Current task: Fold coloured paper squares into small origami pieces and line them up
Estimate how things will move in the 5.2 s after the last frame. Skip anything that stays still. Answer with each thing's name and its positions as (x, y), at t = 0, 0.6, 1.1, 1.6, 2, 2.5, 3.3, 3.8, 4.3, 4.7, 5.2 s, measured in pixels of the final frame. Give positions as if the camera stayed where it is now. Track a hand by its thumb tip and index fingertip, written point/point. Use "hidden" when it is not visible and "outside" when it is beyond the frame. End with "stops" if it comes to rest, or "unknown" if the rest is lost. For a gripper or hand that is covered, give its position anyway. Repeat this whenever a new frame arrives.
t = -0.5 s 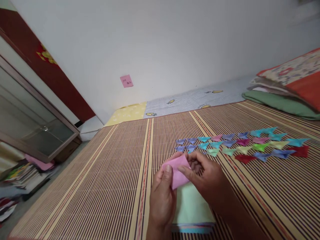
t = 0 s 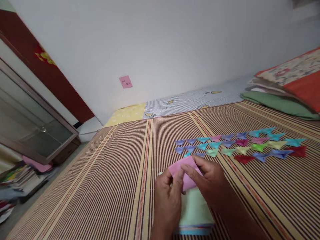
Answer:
pink paper square: (186, 172) (176, 167) (178, 168) (182, 163) (178, 164) (182, 169) (170, 162) (171, 160) (173, 161) (171, 163) (175, 174)
left hand: (182, 168)/(185, 185) (170, 166)/(175, 170) (176, 166)/(178, 173) (169, 163)/(178, 183) (179, 167)/(190, 181) (180, 167)/(187, 179) (166, 162)/(168, 173) (169, 163)/(172, 167) (151, 163)/(168, 168) (150, 162)/(163, 164) (163, 173)/(158, 152)
right hand: (182, 165)/(185, 174) (172, 173)/(178, 184) (182, 166)/(187, 174) (186, 159)/(189, 170) (185, 159)/(187, 173) (186, 163)/(182, 171) (183, 163)/(183, 165) (184, 163)/(187, 164) (184, 162)/(187, 165) (184, 164)/(186, 168) (179, 170)/(183, 173)

